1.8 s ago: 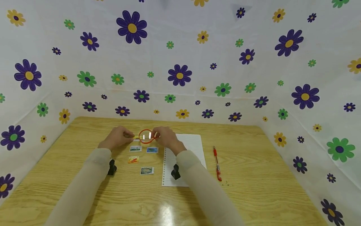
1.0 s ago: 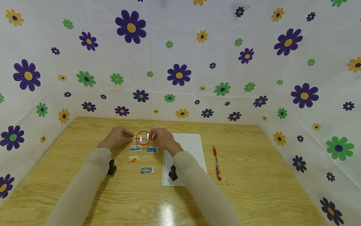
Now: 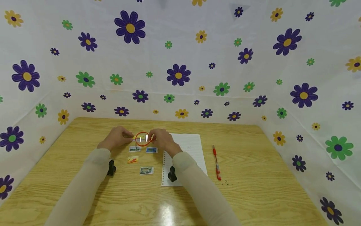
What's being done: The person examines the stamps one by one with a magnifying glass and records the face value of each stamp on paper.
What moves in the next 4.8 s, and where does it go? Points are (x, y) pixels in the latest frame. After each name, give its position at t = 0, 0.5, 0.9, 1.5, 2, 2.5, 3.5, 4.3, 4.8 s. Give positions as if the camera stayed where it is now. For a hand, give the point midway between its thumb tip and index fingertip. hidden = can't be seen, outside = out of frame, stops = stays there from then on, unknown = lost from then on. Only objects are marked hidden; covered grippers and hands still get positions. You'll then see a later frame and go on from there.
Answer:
red magnifying glass: (148, 139) (148, 140) (151, 139) (183, 138) (205, 143) (226, 145) (241, 154) (242, 158) (242, 160)
right hand: (152, 141) (152, 141) (155, 140) (185, 140) (208, 144) (228, 147) (242, 156) stops

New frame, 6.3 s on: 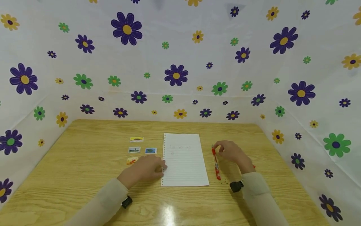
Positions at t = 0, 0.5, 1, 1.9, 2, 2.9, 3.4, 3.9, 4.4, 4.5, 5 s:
red pen: (216, 163) (216, 163) (215, 164) (209, 146) (207, 143) (193, 137) (193, 143) stops
right hand: (216, 150) (214, 153) (215, 153) (203, 147) (202, 146) (187, 143) (184, 144) (182, 147) stops

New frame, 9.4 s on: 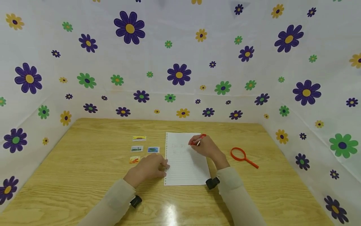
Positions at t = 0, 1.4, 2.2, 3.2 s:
red pen: (197, 140) (218, 162) (219, 164) (219, 165)
right hand: (191, 145) (215, 150) (217, 151) (216, 154)

